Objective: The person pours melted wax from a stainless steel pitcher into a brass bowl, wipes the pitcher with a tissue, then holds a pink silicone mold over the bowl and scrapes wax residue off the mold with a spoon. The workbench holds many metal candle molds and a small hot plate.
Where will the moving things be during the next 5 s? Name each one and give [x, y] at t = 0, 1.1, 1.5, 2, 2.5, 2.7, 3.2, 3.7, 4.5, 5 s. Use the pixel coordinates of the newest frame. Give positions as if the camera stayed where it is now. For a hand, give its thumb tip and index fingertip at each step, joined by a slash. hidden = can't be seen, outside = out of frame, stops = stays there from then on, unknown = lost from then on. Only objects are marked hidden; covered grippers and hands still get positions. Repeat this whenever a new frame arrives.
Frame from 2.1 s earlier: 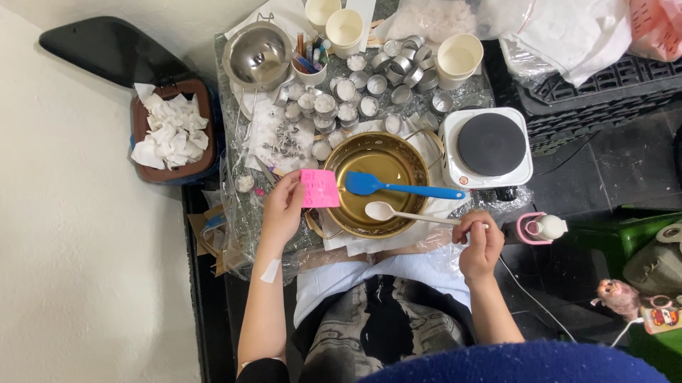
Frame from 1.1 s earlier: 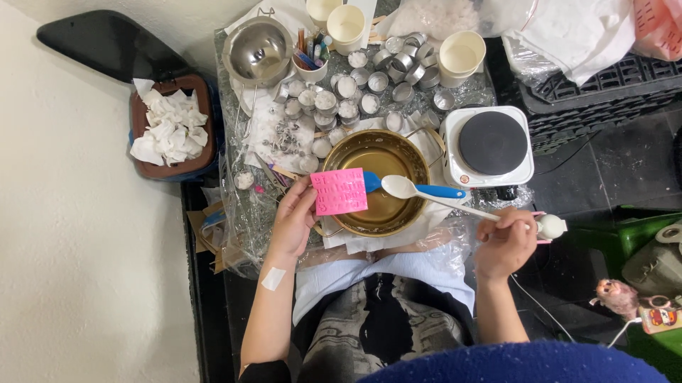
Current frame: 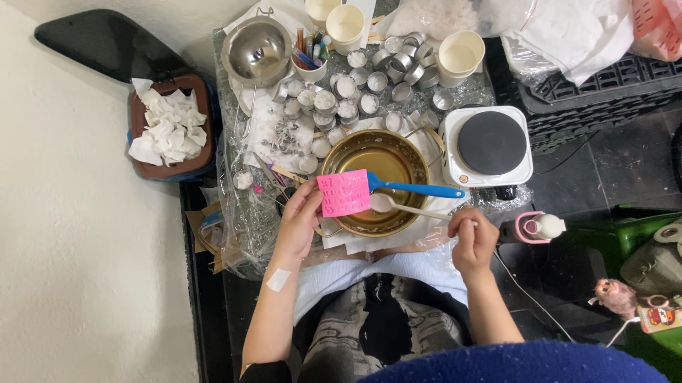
pink silicone mold: [344, 193] [327, 189] [330, 188] [326, 187] [331, 193] [338, 190] [354, 184] [360, 185] [349, 184] [347, 186]
long white plastic spoon: [419, 212] [409, 213] [411, 214] [413, 213] [405, 214] [419, 210] [440, 202] [421, 203] [407, 219] [438, 204]
left hand: [317, 194]/[323, 179] [303, 188]/[304, 171] [304, 186]/[307, 171] [303, 188]/[303, 173] [305, 193]/[309, 177] [311, 192]/[314, 176] [335, 186]/[337, 171] [343, 186]/[348, 175] [335, 188]/[337, 175] [334, 188]/[337, 177]
right hand: [467, 218]/[454, 225] [459, 216]/[445, 223] [459, 216]/[446, 223] [463, 218]/[450, 225] [457, 216]/[444, 222] [478, 217]/[465, 222] [514, 221]/[495, 222] [482, 226]/[464, 224] [456, 220]/[443, 227] [508, 217]/[492, 220]

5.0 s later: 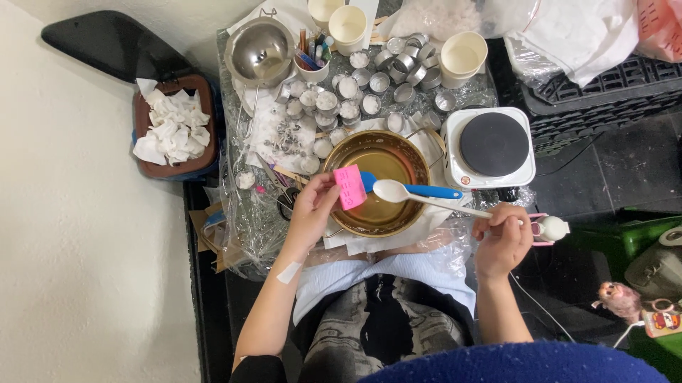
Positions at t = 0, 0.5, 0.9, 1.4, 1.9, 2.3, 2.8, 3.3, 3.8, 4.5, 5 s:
pink silicone mold: [350, 186] [357, 192] [356, 192] [341, 185] [340, 183] [361, 190] stops
long white plastic spoon: [441, 204] [415, 198] [425, 201] [406, 211] [426, 207] [423, 188] [424, 190] [421, 191] [427, 193] stops
left hand: [337, 188]/[340, 177] [343, 190]/[347, 182] [340, 190]/[345, 183] [323, 184]/[328, 177] [322, 183]/[327, 175] [344, 186]/[348, 180] stops
right hand: [512, 217]/[495, 220] [478, 219]/[461, 218] [484, 224]/[467, 224] [457, 219]/[445, 226] [495, 211]/[481, 218] [496, 199]/[477, 203] [491, 206]/[472, 210] [490, 207]/[471, 210] [494, 210]/[476, 213] [484, 214]/[468, 215] [496, 206]/[477, 210]

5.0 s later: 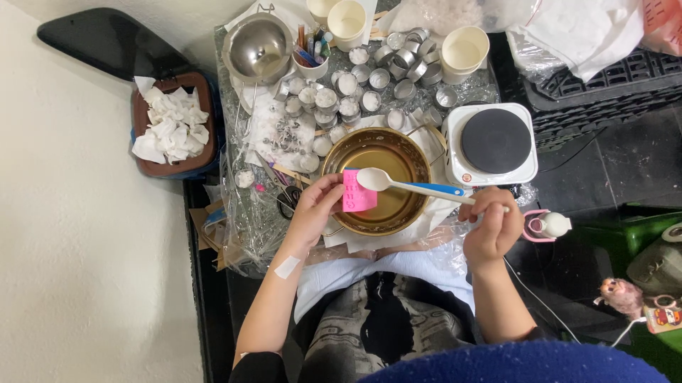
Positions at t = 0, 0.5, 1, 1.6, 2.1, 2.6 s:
pink silicone mold: [358, 191] [358, 198] [377, 201] [348, 190] [342, 188] [356, 193]
long white plastic spoon: [427, 193] [433, 185] [419, 185] [438, 208] [432, 206] [418, 193]
left hand: [341, 187]/[347, 180] [343, 191]/[351, 181] [351, 198]/[357, 189] [327, 188]/[334, 180] [321, 184]/[329, 176] [336, 187]/[343, 179]
right hand: [498, 206]/[477, 209] [508, 177]/[485, 185] [493, 190]/[473, 195] [486, 212]/[470, 220] [498, 215]/[479, 220] [485, 211]/[467, 212]

